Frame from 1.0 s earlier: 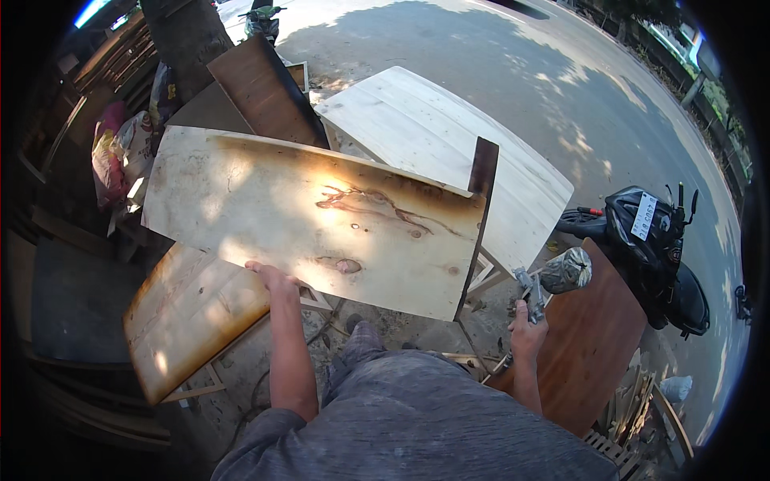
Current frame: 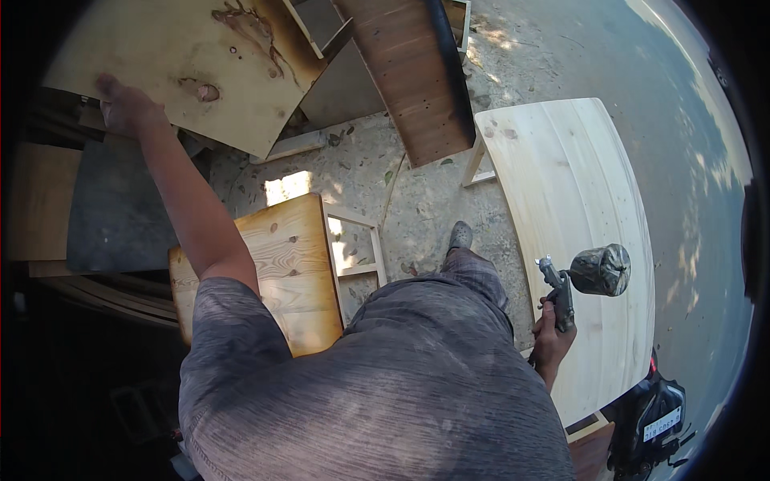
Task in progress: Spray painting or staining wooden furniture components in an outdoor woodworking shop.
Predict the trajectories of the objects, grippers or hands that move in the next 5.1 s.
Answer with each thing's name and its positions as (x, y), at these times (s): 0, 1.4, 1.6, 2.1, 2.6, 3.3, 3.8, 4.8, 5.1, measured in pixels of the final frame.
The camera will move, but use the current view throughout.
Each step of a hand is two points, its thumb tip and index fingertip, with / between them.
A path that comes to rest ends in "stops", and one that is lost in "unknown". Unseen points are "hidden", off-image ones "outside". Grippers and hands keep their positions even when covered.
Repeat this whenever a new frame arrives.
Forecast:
pale wooden panel with dark stained edge: (192, 54) (170, 220) (234, 259) (388, 259) (417, 272) (406, 279) stops
spray gun with metal cup: (575, 283) (327, 25) (311, 25) (288, 33) (278, 70) (320, 114) (330, 111) (338, 125) (343, 140)
left hand: (104, 77)/(115, 83) (102, 261)/(115, 285) (195, 330)/(210, 340) (431, 295)/(419, 290) (459, 306)/(448, 297) (429, 297)/(439, 293) (432, 286)/(445, 294) (455, 287)/(454, 306) (454, 289)/(452, 305)
right hand: (547, 303)/(545, 302) (332, 33)/(340, 39) (321, 31)/(327, 36) (297, 38)/(303, 43) (291, 73)/(299, 78) (338, 112)/(344, 114) (347, 113)/(345, 116) (354, 125)/(354, 125) (362, 134)/(359, 137)

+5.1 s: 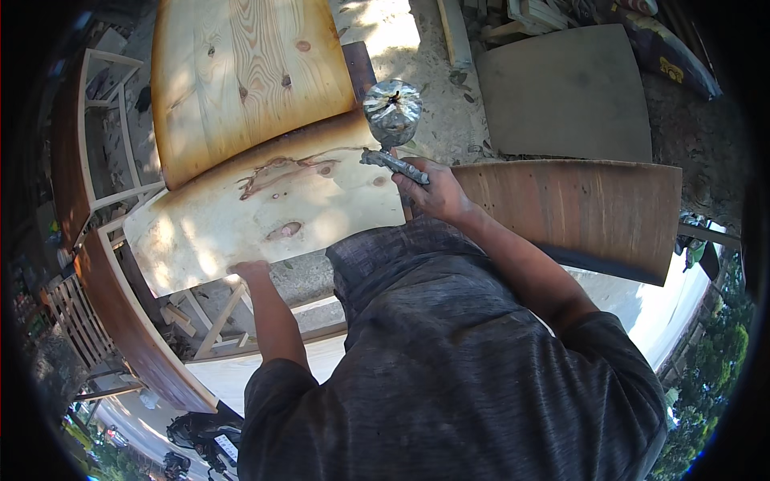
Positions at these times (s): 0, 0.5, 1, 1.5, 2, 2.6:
pale wooden panel with dark stained edge: (262, 207) (262, 210) (261, 214) (263, 210) (272, 233) (352, 6)
spray gun with metal cup: (393, 144) (367, 137) (282, 160) (477, 132) (474, 124) (588, 190)
right hand: (397, 180)/(401, 167) (368, 169)/(378, 159) (297, 191)/(306, 176) (459, 164)/(465, 156) (470, 160)/(473, 158) (569, 211)/(563, 211)

